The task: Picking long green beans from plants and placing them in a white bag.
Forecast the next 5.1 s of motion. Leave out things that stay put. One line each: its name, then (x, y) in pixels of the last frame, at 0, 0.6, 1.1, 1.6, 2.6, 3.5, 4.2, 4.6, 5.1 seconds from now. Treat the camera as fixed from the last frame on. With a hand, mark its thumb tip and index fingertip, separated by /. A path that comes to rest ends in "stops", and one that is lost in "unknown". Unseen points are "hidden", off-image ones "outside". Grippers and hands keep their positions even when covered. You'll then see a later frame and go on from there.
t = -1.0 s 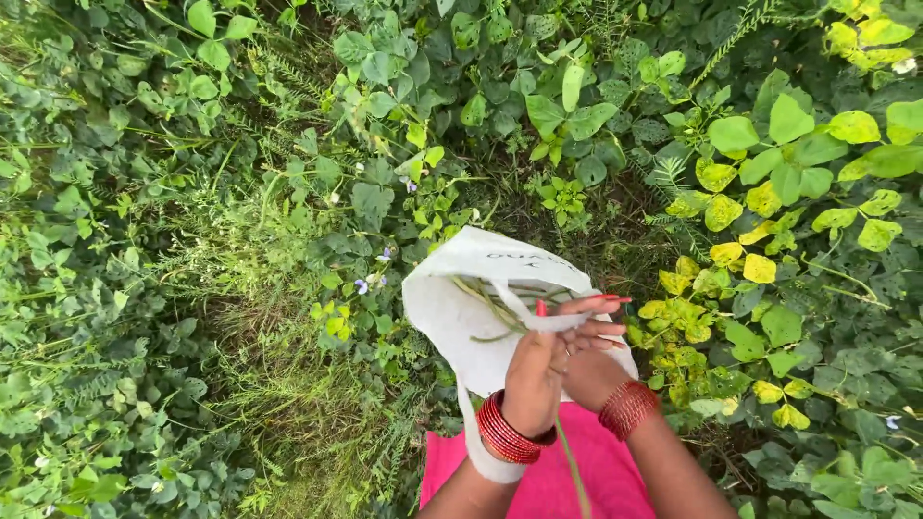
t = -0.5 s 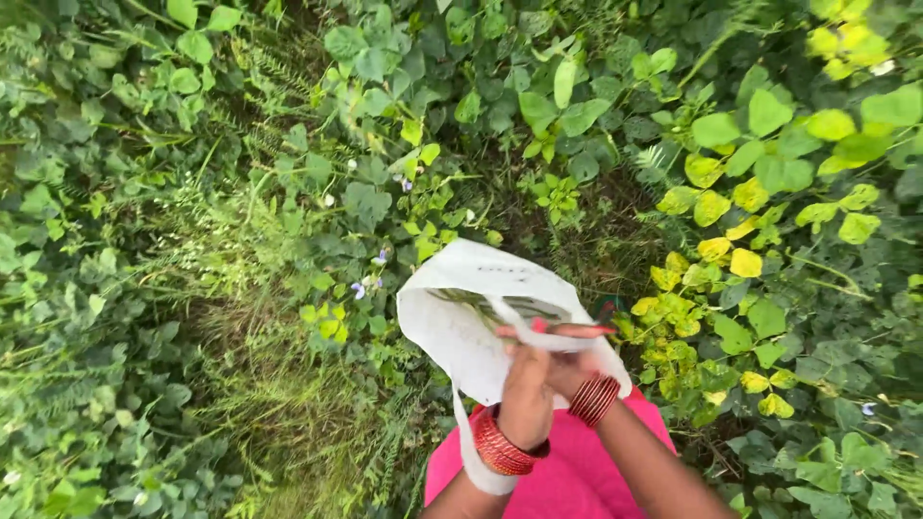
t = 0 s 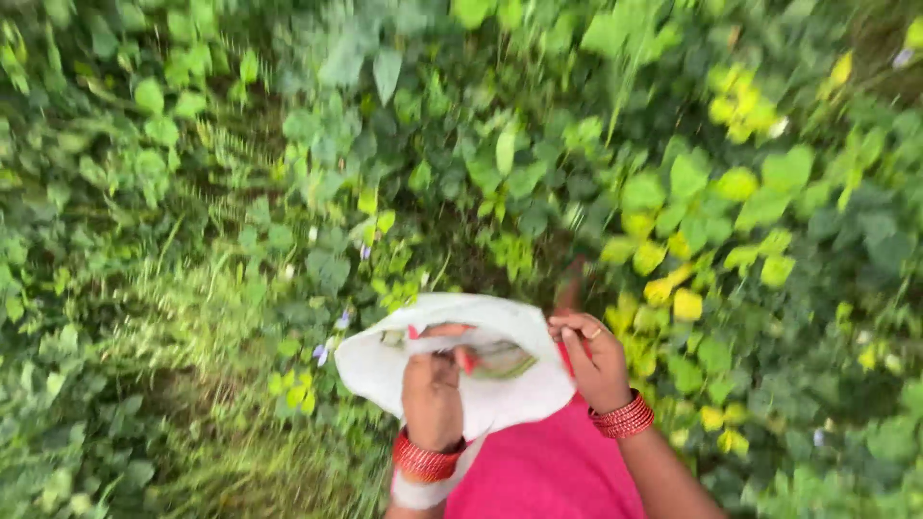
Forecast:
white bag: (454, 360) (427, 365) (390, 349) (399, 361) (400, 389) (394, 406) (382, 431) (399, 403) (378, 354)
curved long green bean: hidden hidden hidden hidden (522, 140) (522, 140) (522, 140) (515, 191) (536, 341)
left hand: (417, 344)/(460, 333) (309, 406)/(357, 394) (193, 450)/(264, 432) (209, 442)/(265, 428) (231, 473)/(280, 451) (229, 490)/(275, 468) outside/(285, 510) (262, 491)/(286, 457) (241, 483)/(281, 454)
right hand: (562, 334)/(553, 327) (638, 296)/(625, 285) (719, 368)/(722, 371) (759, 436)/(747, 428) (592, 379)/(584, 366) (643, 421)/(640, 422) (611, 233)/(603, 229) (642, 226)/(634, 222) (643, 309)/(639, 302)

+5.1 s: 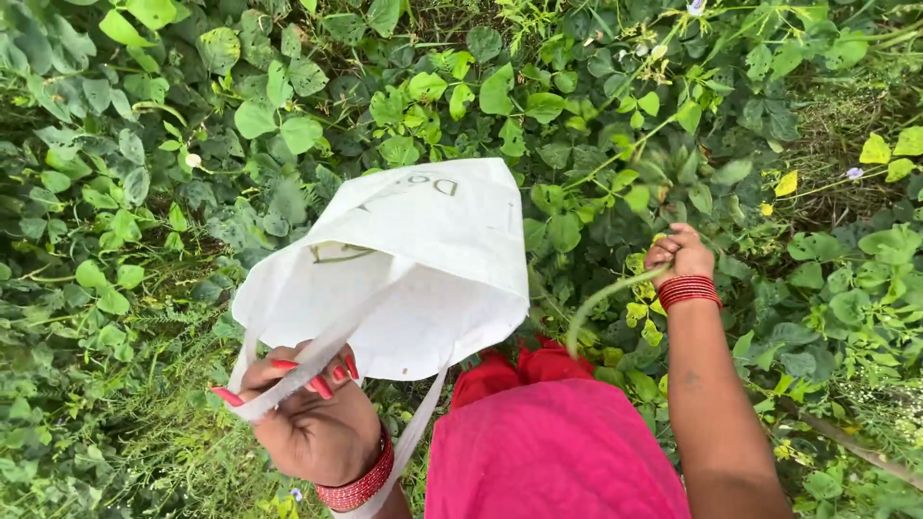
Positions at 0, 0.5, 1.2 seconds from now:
white bag: (404, 267) (430, 308) (456, 290)
curved long green bean: (603, 294) (705, 307) (455, 441)
left hand: (242, 401)/(288, 374) (305, 355)/(336, 317) (354, 359)/(381, 305)
right hand: (676, 231)/(675, 224) (740, 225)/(740, 212) (593, 505)/(568, 515)

